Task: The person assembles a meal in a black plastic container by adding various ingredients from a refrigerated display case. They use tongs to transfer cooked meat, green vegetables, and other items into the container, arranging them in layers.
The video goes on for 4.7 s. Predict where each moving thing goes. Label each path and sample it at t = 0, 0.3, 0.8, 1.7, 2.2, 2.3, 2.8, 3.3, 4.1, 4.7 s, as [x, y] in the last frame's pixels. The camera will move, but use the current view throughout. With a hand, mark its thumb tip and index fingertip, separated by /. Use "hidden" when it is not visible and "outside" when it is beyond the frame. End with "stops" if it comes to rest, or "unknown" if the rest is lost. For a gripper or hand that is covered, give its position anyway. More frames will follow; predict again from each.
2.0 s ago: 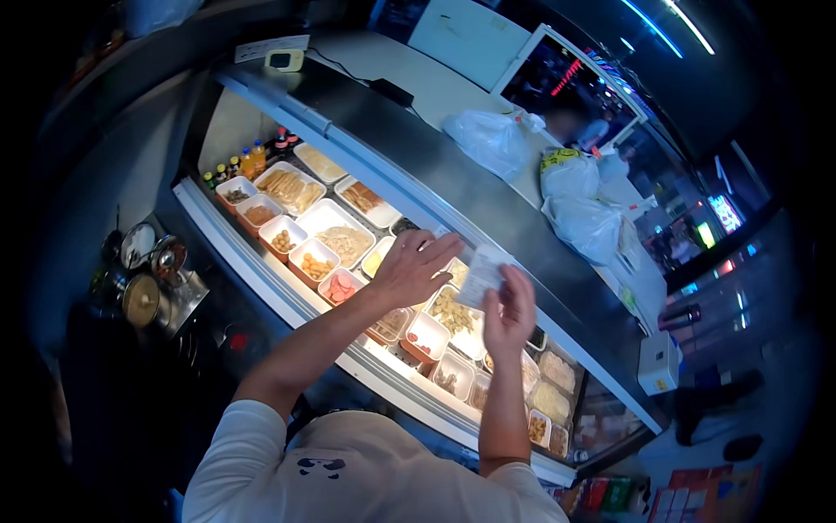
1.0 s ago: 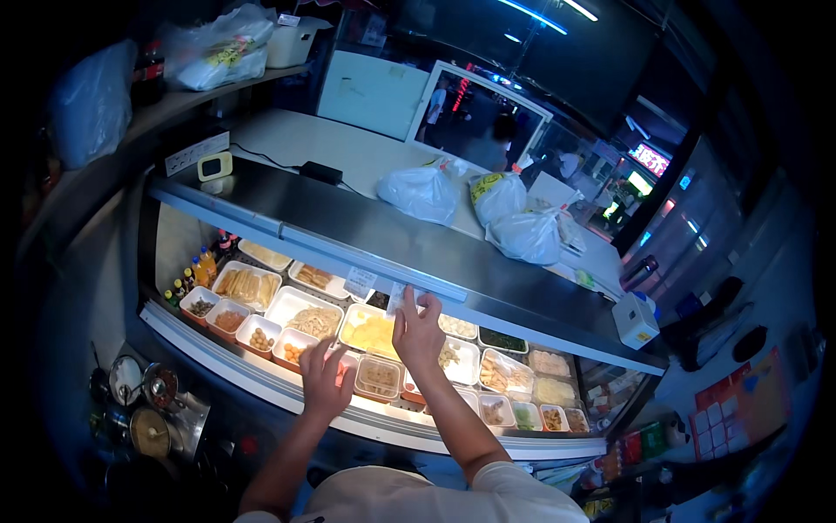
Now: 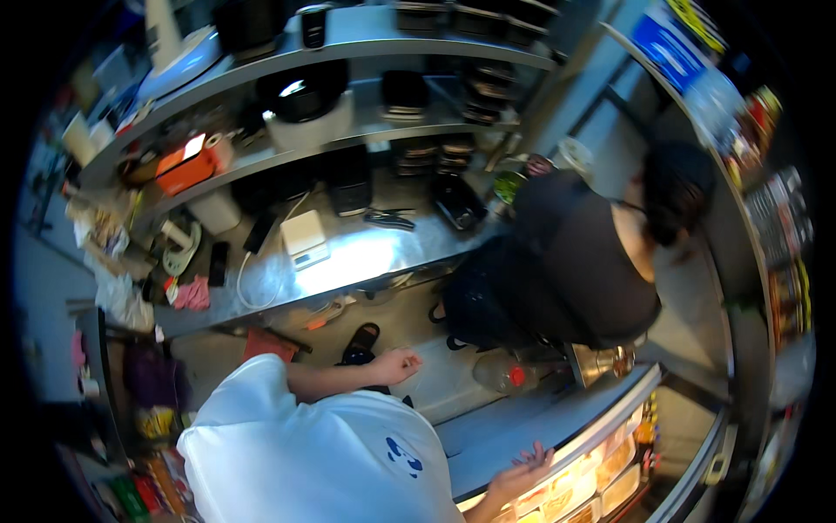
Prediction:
black plastic container of cooked meat: [490, 78] [490, 78] [490, 78] [490, 78] [495, 76] [496, 75] [501, 73] [503, 79] [305, 283] [255, 337]
clear plastic lid: [490, 75] [490, 75] [490, 75] [490, 75] [495, 74] [497, 73] [502, 72] [507, 80] [318, 287] [269, 338]
left hand: [418, 369]/[418, 364] [378, 294]/[381, 286] [348, 219]/[351, 198] [348, 278]/[342, 264] [290, 319]/[289, 320] [290, 328]/[289, 327] [319, 310]/[315, 310] [322, 276]/[323, 276] [298, 258]/[333, 264] [247, 316]/[278, 314]
right hand: [527, 456]/[544, 449] [438, 368]/[442, 357] [427, 211]/[428, 214] [428, 162]/[424, 165] [435, 169]/[431, 169] [431, 170]/[428, 171] [515, 86]/[507, 97] [536, 90]/[528, 95] [330, 228]/[324, 228] [225, 278]/[234, 272]

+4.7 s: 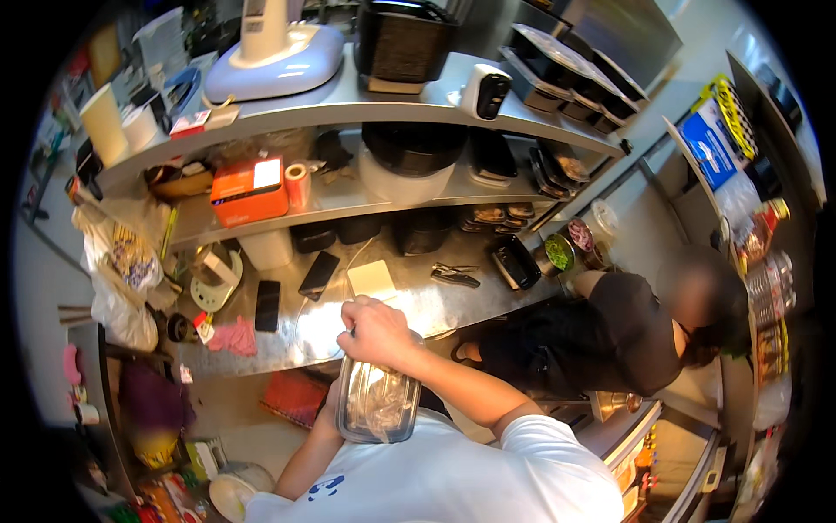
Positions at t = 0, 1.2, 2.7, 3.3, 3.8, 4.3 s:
black plastic container of cooked meat: [379, 390] [460, 290] [413, 281] [411, 287] [415, 300] [426, 291]
clear plastic lid: [379, 387] [471, 280] [506, 216] [466, 172] [473, 172] [473, 172]
left hand: [345, 364]/[380, 362] [416, 272]/[438, 264] [435, 279]/[408, 261] [361, 293]/[395, 266] [392, 300]/[410, 293] [411, 305]/[412, 308]
right hand: [347, 333]/[357, 326] [446, 224]/[455, 218] [526, 186]/[535, 181] [466, 190]/[472, 181] [449, 275]/[450, 277] [455, 294]/[452, 293]

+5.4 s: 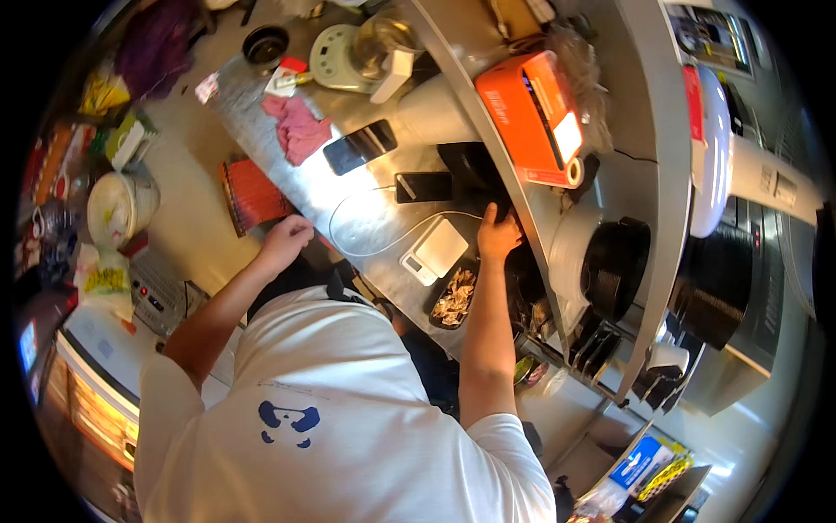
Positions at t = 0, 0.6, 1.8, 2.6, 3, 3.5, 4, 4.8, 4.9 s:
black plastic container of cooked meat: [456, 297] [456, 297] [456, 297] [456, 297] [443, 285] [440, 334] [379, 430] [334, 478] [331, 485]
left hand: [313, 231]/[313, 228] [438, 309]/[449, 295] [444, 409]/[448, 407] [437, 383]/[437, 385] [401, 304]/[392, 303] [423, 274]/[414, 271] [397, 395]/[390, 393] [352, 461]/[347, 459] [350, 467]/[344, 465]
right hand: [486, 207]/[513, 207] [448, 311]/[457, 297] [474, 425]/[479, 390] [460, 367]/[457, 359] [415, 301]/[408, 300] [419, 346]/[411, 341] [352, 437]/[347, 432] [271, 485]/[266, 498] [267, 485]/[260, 495]

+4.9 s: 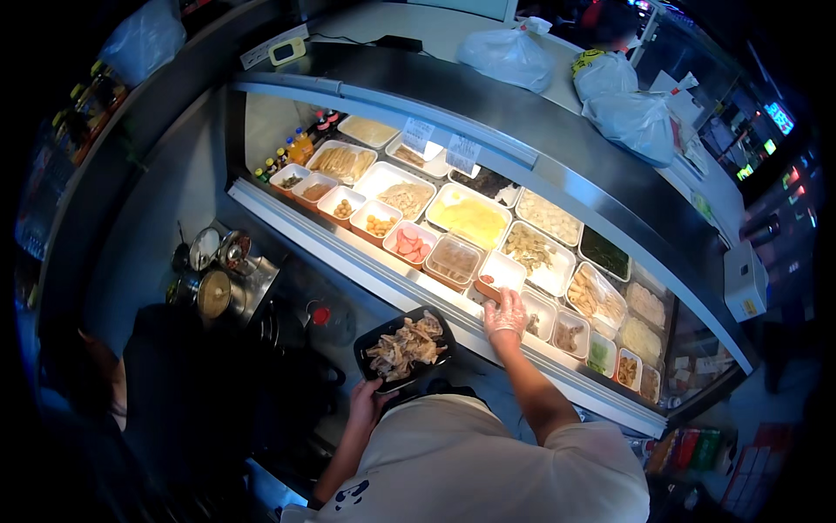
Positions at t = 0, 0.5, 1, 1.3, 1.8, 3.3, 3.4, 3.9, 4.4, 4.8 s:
black plastic container of cooked meat: [405, 349] [385, 335] [372, 322] [404, 311] [524, 306] [550, 307] [551, 307] [555, 308] [554, 316] [555, 318]
bunch of green seaweed strips: hidden hidden hidden hidden [604, 258] [648, 233] [648, 231] [596, 275] [561, 314] [563, 316]
left hand: [377, 380]/[382, 370] [359, 363]/[367, 357] [353, 355]/[358, 347] [387, 343]/[393, 333] [507, 343]/[508, 333] [540, 333]/[538, 326] [542, 331]/[540, 326] [546, 328]/[546, 321] [531, 342]/[538, 332] [529, 344]/[534, 333]
right hand: [489, 307]/[505, 288] [496, 308]/[514, 293] [497, 308]/[513, 292] [498, 303]/[514, 285] [605, 275]/[614, 267] [656, 228]/[656, 222] [655, 227]/[655, 221] [613, 269]/[611, 262] [596, 316]/[581, 313] [598, 305]/[591, 298]

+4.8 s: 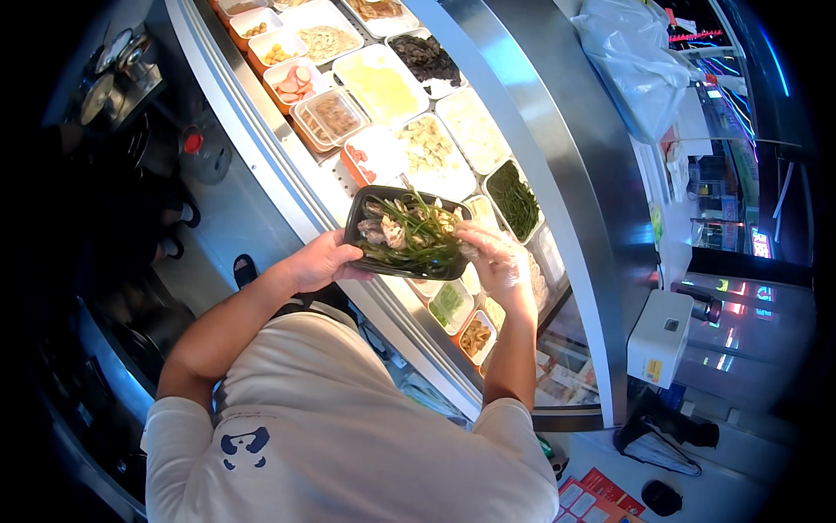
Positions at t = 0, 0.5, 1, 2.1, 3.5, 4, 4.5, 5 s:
black plastic container of cooked meat: [408, 234] [416, 231] [415, 217] [373, 202] [308, 166] [328, 169] [335, 168] [341, 158]
bunch of green seaweed strips: [418, 237] [425, 234] [427, 222] [382, 208] [322, 169] [333, 160] [336, 159] [347, 158]
left hand: [362, 251]/[377, 240] [372, 249]/[385, 236] [376, 241]/[386, 226] [336, 239]/[343, 220] [268, 195]/[285, 182] [287, 187]/[306, 176] [296, 187]/[314, 174] [296, 183]/[312, 166]
right hand: [471, 248]/[466, 234] [483, 233]/[483, 224] [574, 227]/[570, 228] [568, 207]/[564, 203] [349, 170]/[358, 163] [365, 167]/[361, 154] [364, 173]/[355, 155] [387, 145]/[383, 136]

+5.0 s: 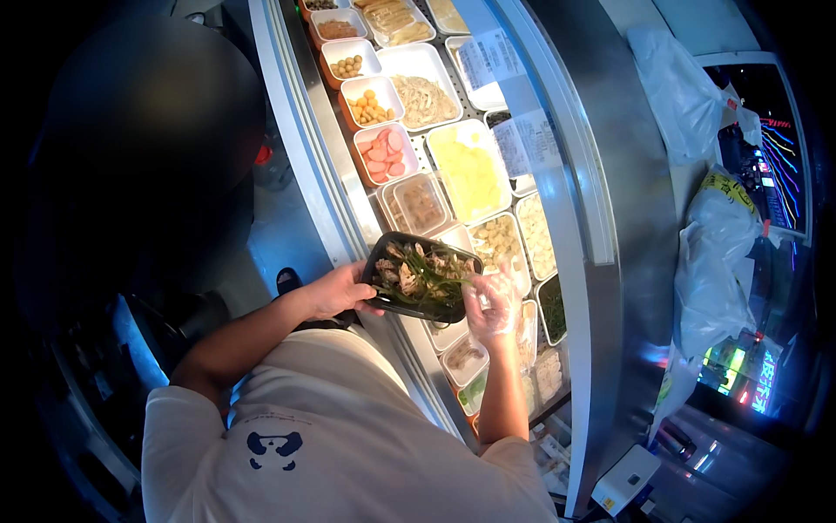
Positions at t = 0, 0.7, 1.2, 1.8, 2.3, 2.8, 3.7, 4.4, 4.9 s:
black plastic container of cooked meat: [422, 277] [410, 253] [379, 219] [381, 209] [388, 201] [392, 207] [394, 203] [436, 172] [438, 177]
bunch of green seaweed strips: [428, 282] [417, 259] [392, 226] [398, 214] [404, 204] [409, 210] [411, 205] [446, 176] [433, 178]
handful of black wood ear mushrooms: hidden hidden [532, 168] [532, 166] [537, 169] [542, 177] [532, 178] [556, 178] [451, 170]
left hand: [375, 292]/[392, 274] [365, 277]/[379, 255] [341, 257]/[348, 238] [344, 247]/[351, 228] [349, 235]/[360, 217] [353, 241]/[359, 220] [358, 237]/[365, 218] [404, 200]/[409, 184] [410, 207]/[414, 188]
right hand: [470, 290]/[469, 285] [457, 274]/[466, 254] [526, 197]/[543, 189] [529, 175]/[542, 165] [537, 174]/[549, 163] [545, 174]/[554, 175] [529, 189]/[539, 174] [549, 181]/[558, 175] [445, 182]/[454, 167]

